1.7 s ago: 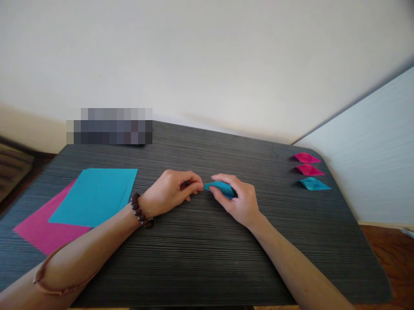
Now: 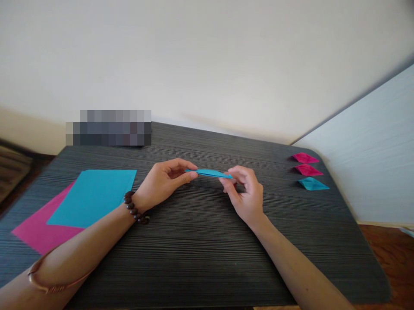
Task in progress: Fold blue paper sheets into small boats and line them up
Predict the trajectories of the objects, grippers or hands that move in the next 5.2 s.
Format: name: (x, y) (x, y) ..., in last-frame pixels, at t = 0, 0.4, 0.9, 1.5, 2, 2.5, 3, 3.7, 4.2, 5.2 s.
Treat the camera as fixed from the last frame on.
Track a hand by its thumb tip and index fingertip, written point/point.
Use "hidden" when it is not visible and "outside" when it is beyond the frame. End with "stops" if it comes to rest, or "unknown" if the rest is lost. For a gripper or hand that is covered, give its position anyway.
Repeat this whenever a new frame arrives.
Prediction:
partly folded blue paper boat: (210, 174) (204, 171) (201, 171) (204, 179) (211, 184) (206, 185) (205, 189) (206, 188) (206, 190) (207, 184)
left hand: (198, 175)/(197, 171) (197, 173)/(196, 160) (200, 173)/(203, 163) (206, 183)/(207, 170) (206, 190)/(210, 173) (198, 185)/(203, 173) (197, 183)/(204, 177) (197, 183)/(204, 176) (199, 186)/(206, 178) (202, 181)/(209, 174)
right hand: (224, 181)/(229, 172) (223, 184)/(224, 181) (214, 190)/(214, 189) (209, 194)/(213, 192) (213, 187)/(218, 196) (210, 190)/(215, 198) (213, 188)/(217, 200) (214, 186)/(212, 177) (215, 189)/(212, 178) (221, 188)/(206, 181)

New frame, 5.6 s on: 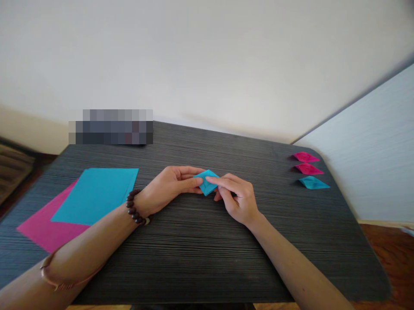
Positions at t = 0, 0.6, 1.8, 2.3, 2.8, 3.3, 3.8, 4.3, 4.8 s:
left hand: (204, 180)/(210, 173) (205, 179)/(210, 173) (204, 180)/(206, 171) (207, 183)/(207, 169) (208, 187)/(207, 175) (208, 189)/(208, 185) (207, 189)/(208, 186) (208, 190)/(210, 188) (208, 190)/(204, 178)
right hand: (222, 187)/(207, 180) (219, 189)/(214, 171) (218, 181)/(215, 191) (218, 180)/(215, 191) (217, 182)/(214, 192) (215, 184)/(212, 172) (213, 184)/(209, 182) (213, 185)/(211, 184) (214, 184)/(215, 181)

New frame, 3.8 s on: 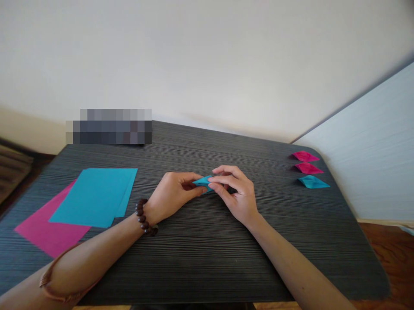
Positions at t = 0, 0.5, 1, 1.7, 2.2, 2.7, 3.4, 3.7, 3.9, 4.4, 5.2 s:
left hand: (207, 189)/(208, 186) (208, 190)/(210, 188) (208, 191)/(204, 178) (208, 190)/(203, 180) (209, 191)/(202, 181) (210, 189)/(204, 181) (209, 185)/(206, 180) (209, 185)/(207, 179) (209, 184)/(204, 182) (209, 186)/(202, 184) (204, 177)/(202, 173)
right hand: (213, 185)/(209, 182) (213, 185)/(211, 184) (214, 184)/(215, 181) (217, 182)/(215, 181) (215, 184)/(214, 184) (217, 183)/(218, 183) (218, 182)/(218, 182) (219, 181)/(218, 181) (219, 181)/(219, 181) (218, 181)/(223, 176) (218, 178)/(219, 175)

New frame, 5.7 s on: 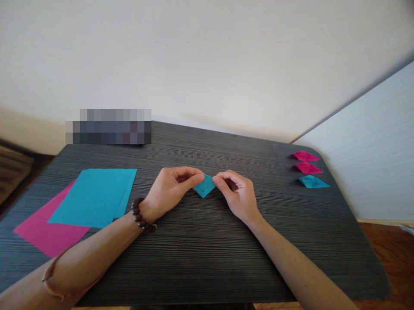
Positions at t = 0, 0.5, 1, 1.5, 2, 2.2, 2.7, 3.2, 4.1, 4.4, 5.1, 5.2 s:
left hand: (204, 177)/(206, 178) (209, 189)/(207, 187) (210, 191)/(207, 191) (206, 179)/(208, 182) (207, 189)/(205, 191) (206, 190)/(205, 192) (207, 187)/(205, 203) (203, 193)/(209, 186) (201, 189)/(206, 187) (202, 189)/(205, 186) (205, 184)/(206, 181) (205, 184)/(205, 181)
right hand: (215, 180)/(213, 184) (217, 179)/(214, 184) (217, 179)/(216, 184) (214, 183)/(214, 188) (219, 177)/(218, 183) (217, 180)/(214, 182) (215, 180)/(213, 185) (215, 181)/(213, 181) (217, 189)/(211, 187) (215, 185)/(212, 183) stops

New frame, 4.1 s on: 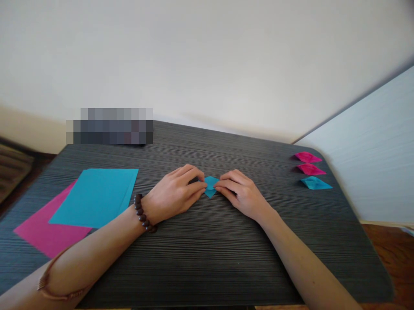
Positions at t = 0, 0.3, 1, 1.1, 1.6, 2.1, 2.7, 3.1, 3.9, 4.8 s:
left hand: (203, 190)/(208, 188) (205, 190)/(208, 187) (207, 185)/(208, 182) (208, 185)/(207, 182) (206, 185)/(211, 181) stops
right hand: (219, 190)/(213, 188) (218, 186)/(214, 184) (218, 183)/(219, 185) (217, 182)/(219, 186) (216, 182)/(218, 187) (220, 182)/(222, 182) (223, 183)/(221, 181) (219, 184)/(221, 180) (223, 186)/(222, 179) (216, 194)/(212, 182)

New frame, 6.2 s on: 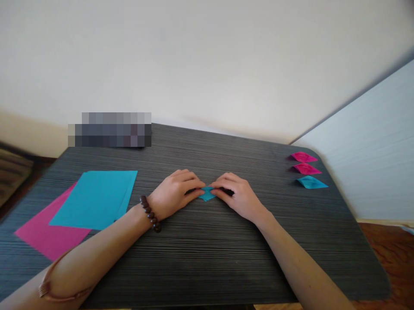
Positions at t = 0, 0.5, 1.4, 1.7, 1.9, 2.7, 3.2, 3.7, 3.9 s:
right hand: (213, 192)/(208, 189) (219, 194)/(209, 190) (213, 190)/(211, 189) (218, 193)/(209, 191) (220, 196)/(209, 193) (222, 196)/(215, 197) (213, 196)/(212, 190) (213, 194)/(214, 188) (211, 194)/(211, 198)

